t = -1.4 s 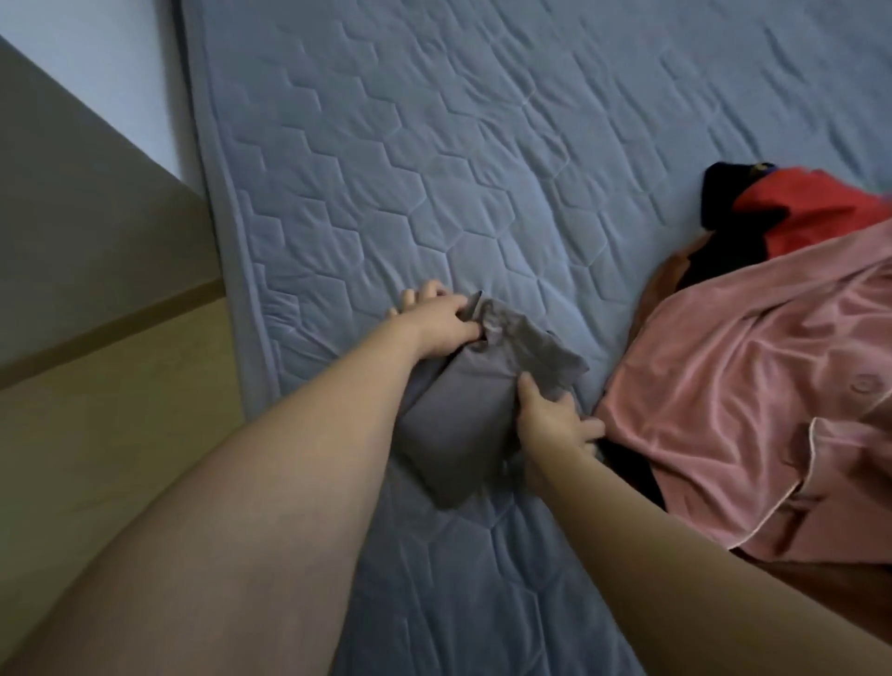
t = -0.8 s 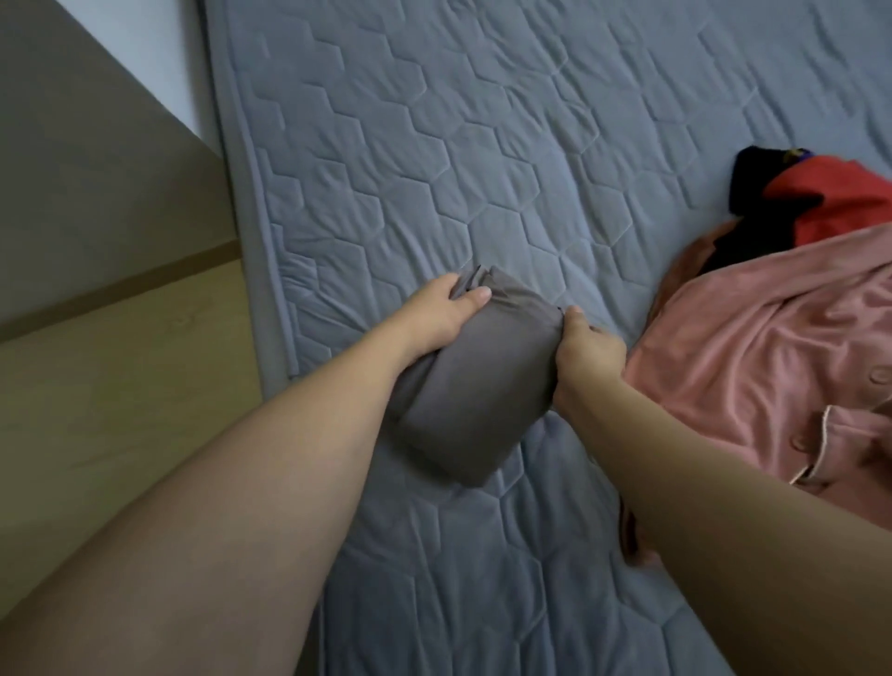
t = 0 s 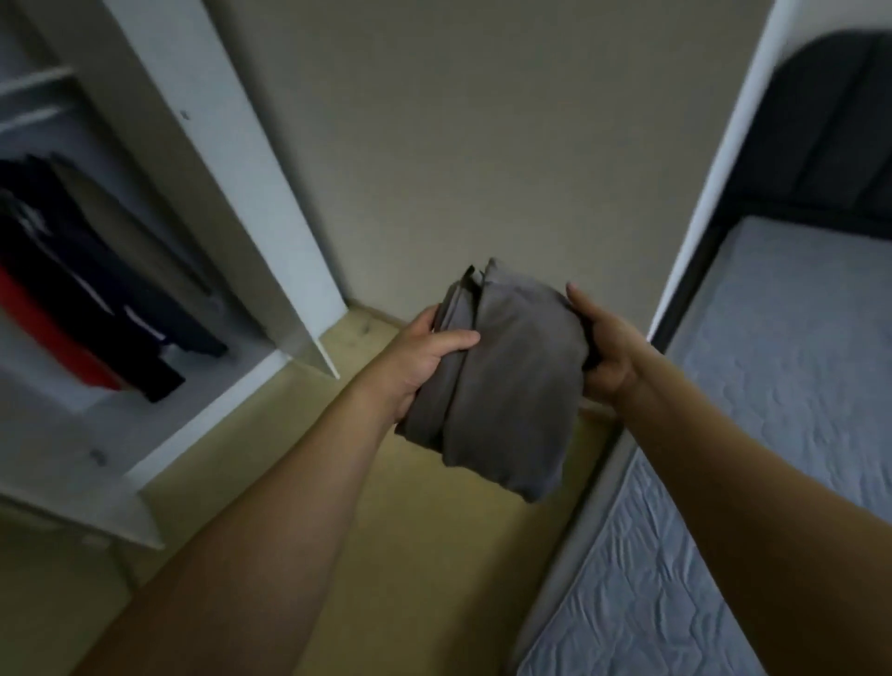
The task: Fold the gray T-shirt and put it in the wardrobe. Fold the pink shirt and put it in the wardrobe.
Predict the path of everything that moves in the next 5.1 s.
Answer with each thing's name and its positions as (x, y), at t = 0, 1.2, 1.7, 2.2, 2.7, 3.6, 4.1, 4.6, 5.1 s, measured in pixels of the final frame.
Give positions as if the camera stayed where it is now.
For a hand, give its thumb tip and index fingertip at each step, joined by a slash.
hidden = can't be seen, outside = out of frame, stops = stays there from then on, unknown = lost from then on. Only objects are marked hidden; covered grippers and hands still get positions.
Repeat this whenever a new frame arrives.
gray T-shirt: (502, 379) outside outside outside outside hidden hidden hidden hidden
left hand: (478, 340)/(471, 317) outside outside outside outside (121, 95)/(123, 71) (290, 128)/(304, 101) (516, 266)/(540, 229) (819, 459)/(829, 415)
right hand: (564, 291)/(528, 312) outside outside outside outside (142, 98)/(154, 76) (316, 180)/(342, 154) (567, 332)/(614, 305) outside

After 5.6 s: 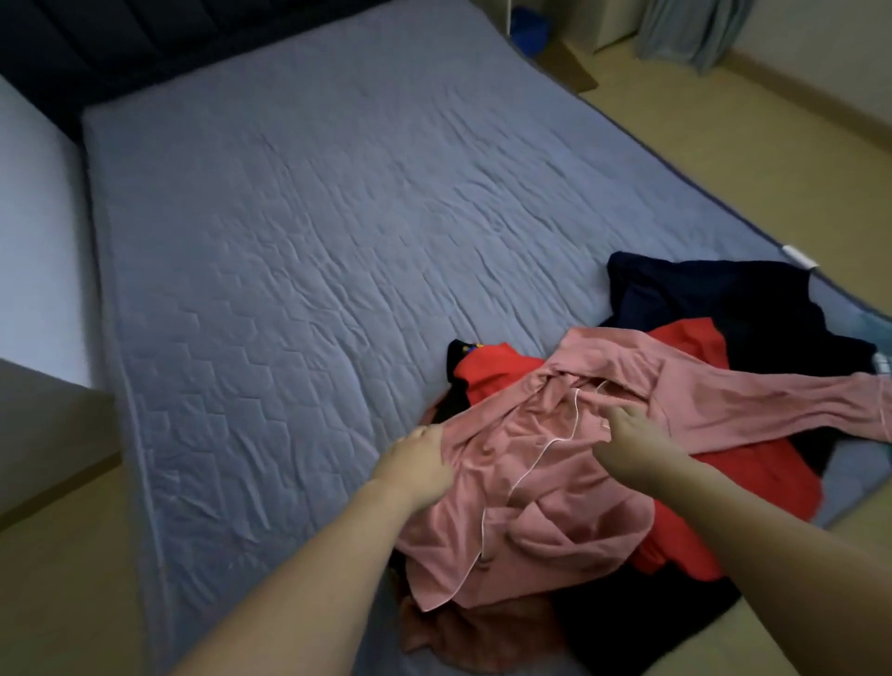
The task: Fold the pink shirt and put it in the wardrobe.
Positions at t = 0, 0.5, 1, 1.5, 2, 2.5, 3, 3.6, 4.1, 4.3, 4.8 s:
pink shirt: (551, 467) (559, 466) (478, 468) (333, 604) (367, 594) (348, 569) (345, 545) (336, 579) (306, 561) (290, 548) (337, 547)
left hand: (444, 459)/(438, 431) (483, 438)/(478, 445) (358, 460)/(356, 481) (200, 652)/(193, 636) (300, 479)/(310, 480) (268, 488)/(267, 458) (254, 465)/(248, 454) (268, 505)/(278, 477) (162, 462)/(179, 458) (53, 517)/(52, 508) (319, 550)/(329, 530)
right hand: (600, 440)/(600, 409) (599, 456)/(602, 442) (468, 513)/(489, 516) (349, 614)/(372, 615) (421, 508)/(437, 492) (385, 481)/(424, 452) (395, 438)/(388, 429) (382, 523)/(380, 515) (328, 425)/(346, 435) (322, 418)/(348, 418) (377, 418)/(364, 457)

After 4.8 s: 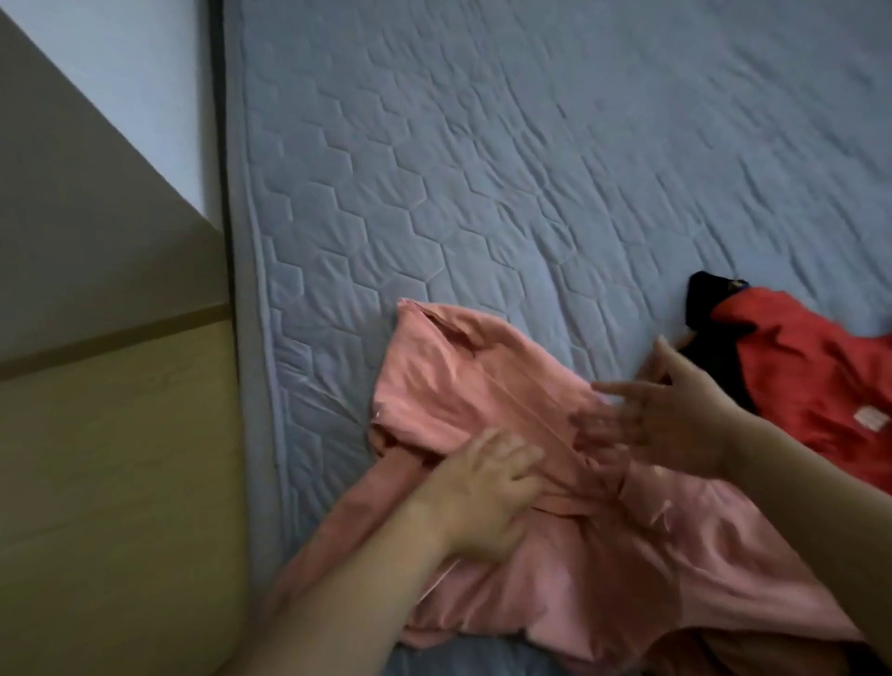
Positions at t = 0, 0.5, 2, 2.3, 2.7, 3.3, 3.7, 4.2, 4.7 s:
pink shirt: (537, 509) (519, 496) (467, 413) (516, 396) (614, 379) (794, 410) (788, 409) (566, 409) (492, 434)
left hand: (521, 508)/(528, 481) (459, 331)/(456, 323) (609, 391)/(622, 358) (686, 365)/(659, 337) (880, 402)/(856, 408) outside outside (606, 279)/(623, 273) (431, 340)/(411, 310)
right hand: (643, 339)/(590, 392) (625, 477)/(612, 474) (745, 424)/(751, 359) outside outside outside outside (673, 164)/(655, 188) (617, 365)/(654, 316)

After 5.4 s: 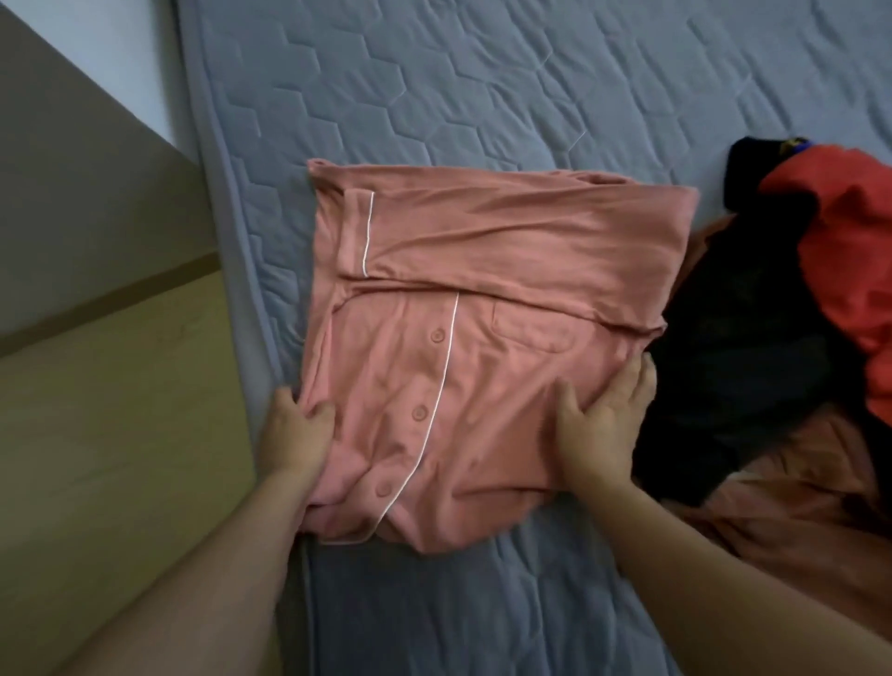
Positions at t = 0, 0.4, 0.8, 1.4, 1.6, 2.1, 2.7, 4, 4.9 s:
pink shirt: (474, 355) (449, 372) (451, 422) (469, 342) (472, 282) (487, 279) (492, 292) (487, 276) (495, 286)
left hand: (323, 404)/(296, 403) (308, 458)/(321, 456) (300, 594)/(318, 586) (246, 360)/(260, 336) (301, 192)/(274, 198) (319, 222)/(293, 239) (452, 191)/(444, 190) (339, 307)/(293, 322) (332, 234)/(330, 229)
right hand: (561, 381)/(633, 349) (516, 460)/(524, 450) outside/(572, 668) (765, 325)/(725, 326) (759, 172)/(728, 175) (674, 221)/(668, 250) (594, 213)/(608, 226) (588, 342)/(647, 336) (402, 379)/(412, 346)

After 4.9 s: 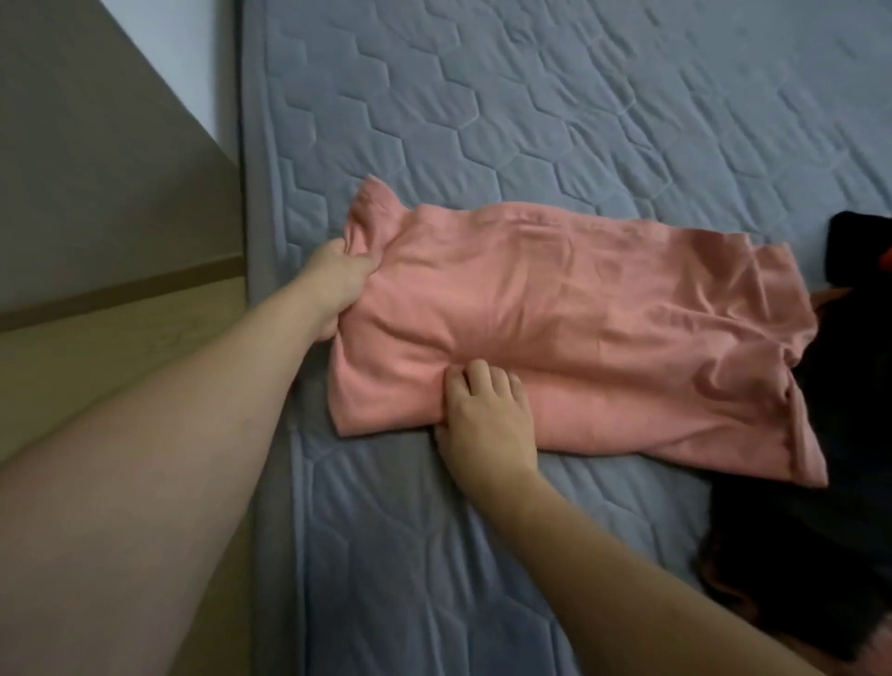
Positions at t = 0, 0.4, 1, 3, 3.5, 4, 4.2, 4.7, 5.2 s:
pink shirt: (564, 334) (447, 377) (549, 400) hidden hidden hidden hidden hidden hidden
left hand: (383, 253)/(377, 248) (249, 246)/(259, 254) (544, 294)/(525, 271) unknown
right hand: (445, 430)/(458, 392) (360, 498)/(335, 452) (643, 473)/(649, 459) unknown

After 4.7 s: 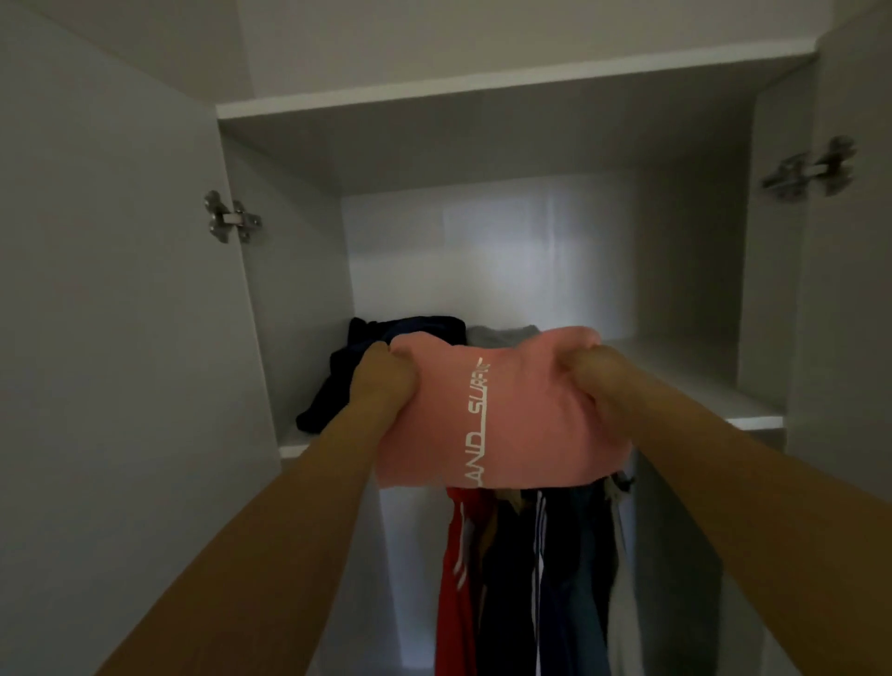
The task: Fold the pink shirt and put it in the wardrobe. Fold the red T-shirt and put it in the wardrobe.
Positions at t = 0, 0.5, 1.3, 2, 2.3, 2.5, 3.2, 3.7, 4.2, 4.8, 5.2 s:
pink shirt: (499, 414) (421, 290) (407, 332) (397, 319) (397, 319) hidden hidden hidden hidden hidden hidden
left hand: (399, 350)/(381, 344) (355, 257)/(340, 258) (399, 318)/(386, 318) (541, 275)/(537, 261) (666, 297)/(676, 265) (794, 320)/(822, 262) unknown
right hand: (564, 349)/(551, 371) (453, 262)/(449, 268) (433, 328)/(440, 326) (593, 296)/(606, 274) (721, 322)/(743, 289) outside unknown

